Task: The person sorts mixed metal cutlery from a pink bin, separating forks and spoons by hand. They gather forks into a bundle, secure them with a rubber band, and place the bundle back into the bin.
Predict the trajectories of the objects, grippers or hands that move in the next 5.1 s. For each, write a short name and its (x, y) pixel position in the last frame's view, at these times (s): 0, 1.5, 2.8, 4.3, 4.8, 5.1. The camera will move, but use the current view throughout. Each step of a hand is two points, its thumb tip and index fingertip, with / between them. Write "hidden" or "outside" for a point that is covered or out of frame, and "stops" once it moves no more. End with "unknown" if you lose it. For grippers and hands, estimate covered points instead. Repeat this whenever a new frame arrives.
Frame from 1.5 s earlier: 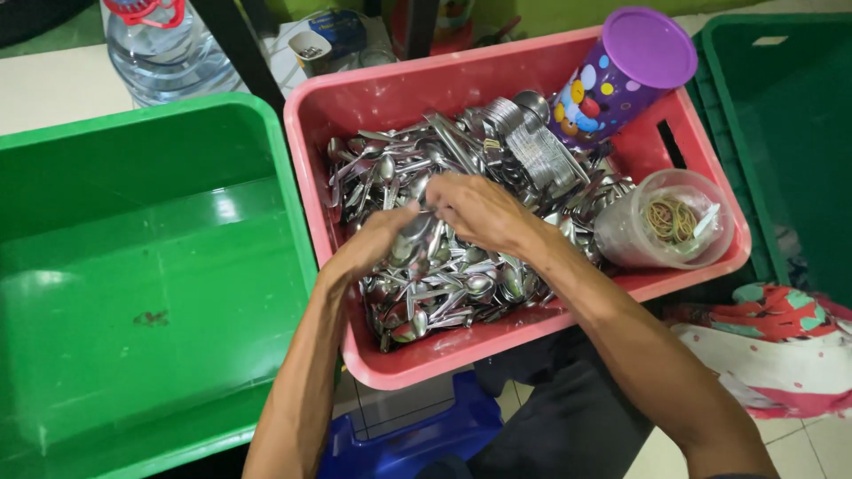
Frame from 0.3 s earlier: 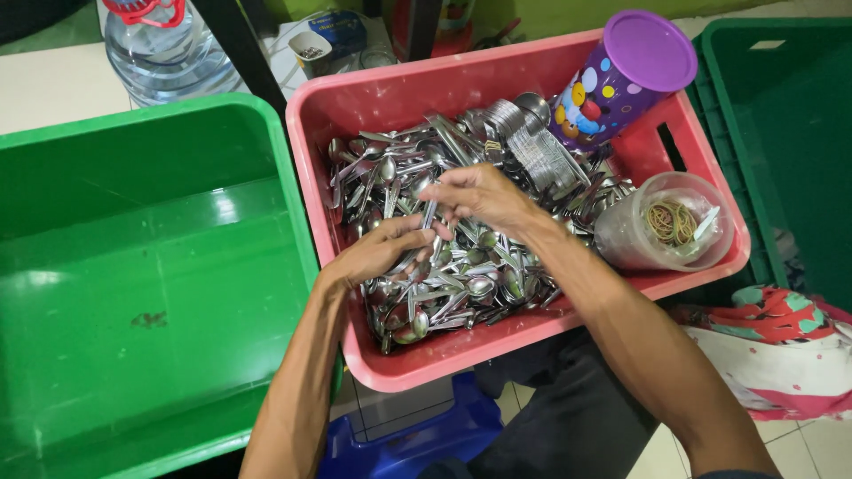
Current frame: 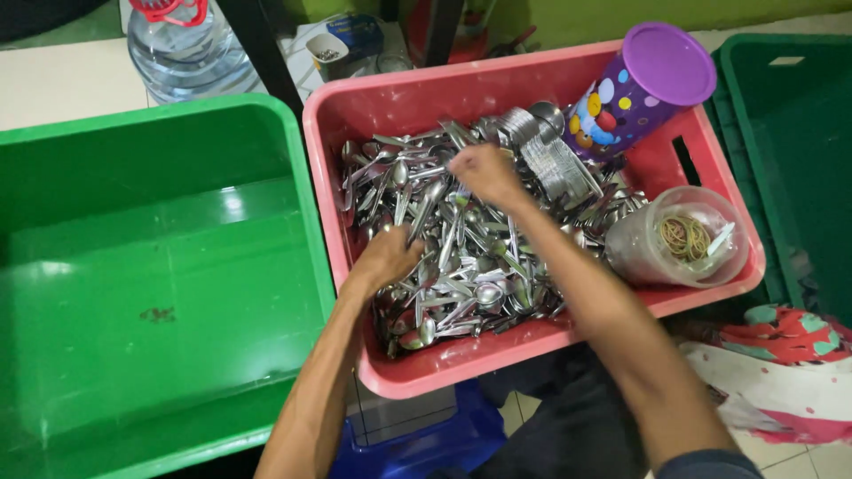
bunch of metal spoons: (421, 220) (406, 221) hidden (393, 201) (382, 202) (389, 210)
metal spoon: hidden (429, 213) (393, 103) hidden hidden hidden
left hand: (427, 256)/(417, 261) (413, 207)/(423, 233) (412, 259)/(423, 249) (392, 214)/(407, 209) (381, 211)/(396, 193) (393, 213)/(410, 194)
right hand: (448, 174)/(442, 171) (457, 157)/(451, 154) (429, 65)/(420, 73) (438, 150)/(431, 143) (484, 165)/(483, 148) (396, 225)/(408, 238)

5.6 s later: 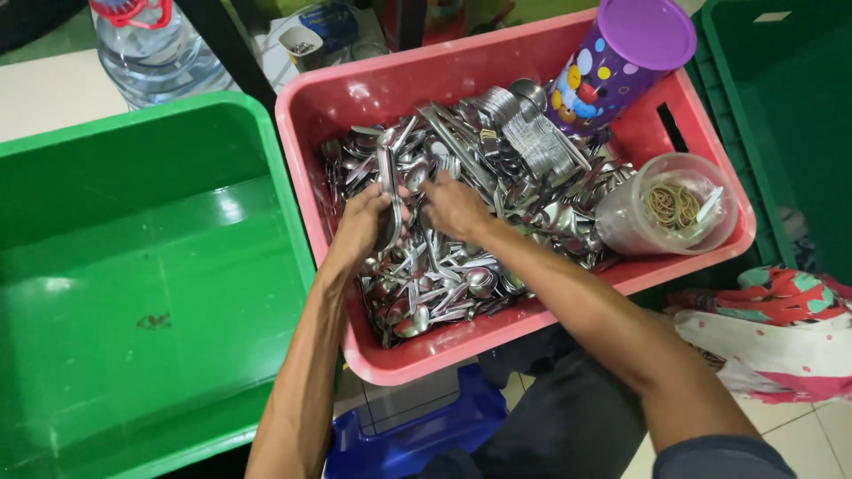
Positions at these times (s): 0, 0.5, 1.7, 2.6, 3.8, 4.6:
bunch of metal spoons: (389, 197) (385, 193) (428, 235) (453, 217) (415, 205) (433, 216)
left hand: (391, 196)/(406, 191) (385, 195)/(401, 183) (422, 234)/(445, 238) (457, 250)/(465, 248) (434, 221)/(433, 230) (451, 242)/(444, 248)
right hand: (425, 212)/(420, 194) (472, 177)/(467, 157) (442, 125)/(445, 178) (448, 181)/(436, 183) (473, 186)/(474, 191) (458, 154)/(455, 171)

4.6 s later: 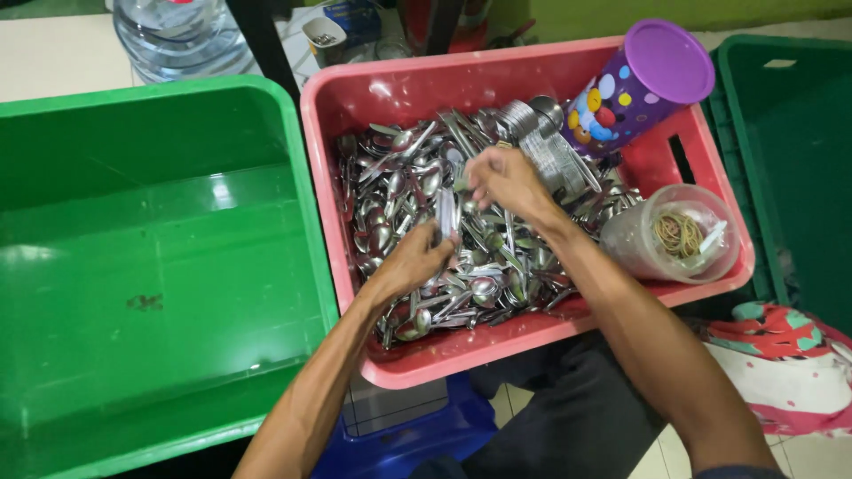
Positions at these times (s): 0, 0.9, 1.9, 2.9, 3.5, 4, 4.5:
bunch of metal spoons: (446, 224) (402, 214) (399, 210) (385, 201) (395, 207) (411, 211) (436, 236)
left hand: (462, 251)/(454, 256) (405, 224)/(425, 205) (396, 208)/(412, 197) (386, 207)/(397, 184) (387, 194)/(405, 191) (418, 227)/(434, 203) (438, 232)/(459, 252)
right hand: (476, 164)/(472, 181) (480, 136)/(479, 131) (462, 107)/(450, 97) (465, 190)/(470, 198) (438, 212)/(435, 210) (433, 203)/(433, 199) (441, 191)/(427, 195)

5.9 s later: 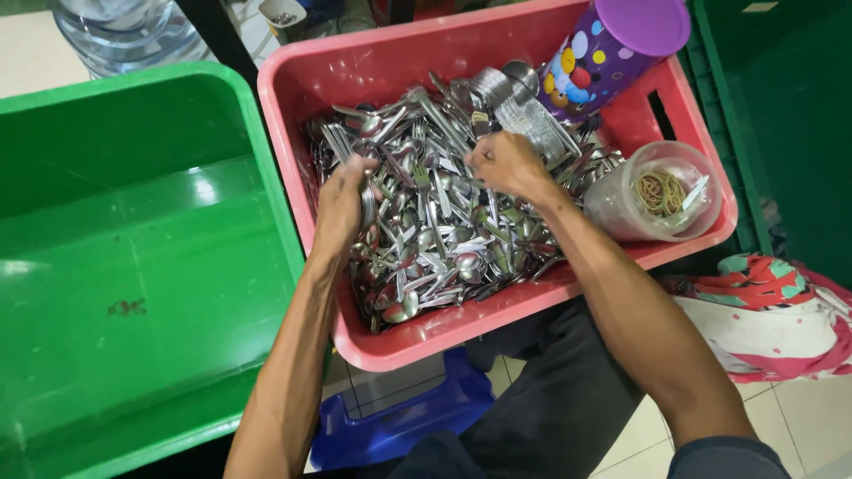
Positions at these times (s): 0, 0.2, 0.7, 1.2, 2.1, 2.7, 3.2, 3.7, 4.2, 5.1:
bunch of metal spoons: (353, 170) (346, 170) (337, 170) (341, 167) (339, 166) (341, 159) (351, 167) (383, 185) (390, 183) (358, 172)
left hand: (355, 158)/(376, 169) (340, 161)/(371, 165) (328, 157)/(358, 158) (331, 155)/(360, 157) (332, 154)/(361, 156) (332, 149)/(363, 155) (343, 164)/(370, 162) (389, 162)/(408, 193) (386, 194)/(410, 200) (372, 168)/(379, 161)
right hand: (476, 165)/(474, 174) (458, 188)/(458, 197) (436, 198)/(439, 203) (447, 279)/(460, 258) (417, 232)/(439, 221) (433, 268)/(442, 293) (404, 289)/(403, 270) (426, 215)/(423, 217) (402, 218)/(392, 215) (446, 307)/(448, 309)

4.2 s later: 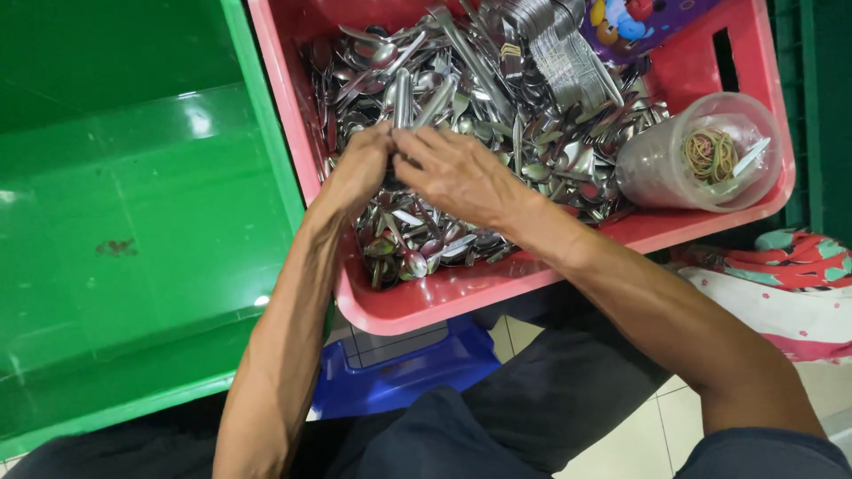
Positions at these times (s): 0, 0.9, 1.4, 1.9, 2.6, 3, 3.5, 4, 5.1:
bunch of metal spoons: (399, 126) (363, 110) (362, 112) (363, 113) (364, 118) (384, 129) (387, 118) (376, 112) (381, 130)
metal spoon: hidden hidden hidden hidden (422, 197) (443, 101) (365, 181) (488, 150) hidden
left hand: (394, 139)/(421, 147) (379, 107)/(388, 98) (380, 106)/(388, 118) (382, 109)/(389, 119) (362, 94)/(388, 118) (381, 113)/(407, 124) (383, 100)/(409, 107) (374, 117)/(393, 96) (387, 118)/(407, 128)
right hand: (411, 168)/(400, 163) (450, 265)/(452, 267) (439, 252)/(451, 260) (452, 261)/(452, 261) (439, 200)/(443, 207) (461, 131)/(471, 138) (400, 183)/(397, 184) (484, 107)/(479, 157) (483, 142)/(491, 143)

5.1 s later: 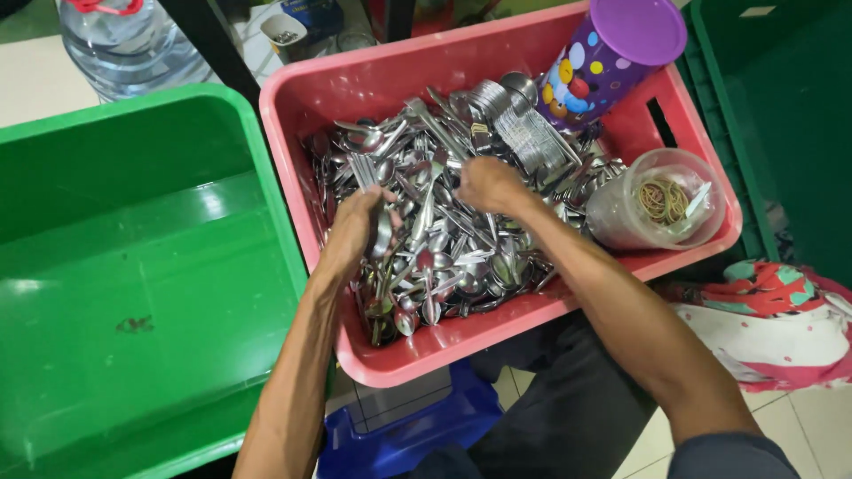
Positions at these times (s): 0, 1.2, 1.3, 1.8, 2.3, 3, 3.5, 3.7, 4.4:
bunch of metal spoons: (373, 202) (389, 210) (395, 223) (401, 210) (412, 222) (425, 205) (364, 195) (364, 192) (362, 187)
left hand: (377, 192)/(395, 199) (373, 177)/(391, 195) (399, 194)/(414, 207) (401, 227)/(420, 203) (419, 233)/(423, 204) (437, 223)/(434, 242) (385, 194)/(391, 196) stops
right hand: (465, 204)/(473, 204) (434, 197)/(421, 206) (421, 221)/(414, 217) (418, 169)/(413, 133) (416, 194)/(414, 164) (463, 143)/(447, 133) (526, 172)/(520, 170) (505, 183)/(504, 185) (506, 294)/(507, 286)

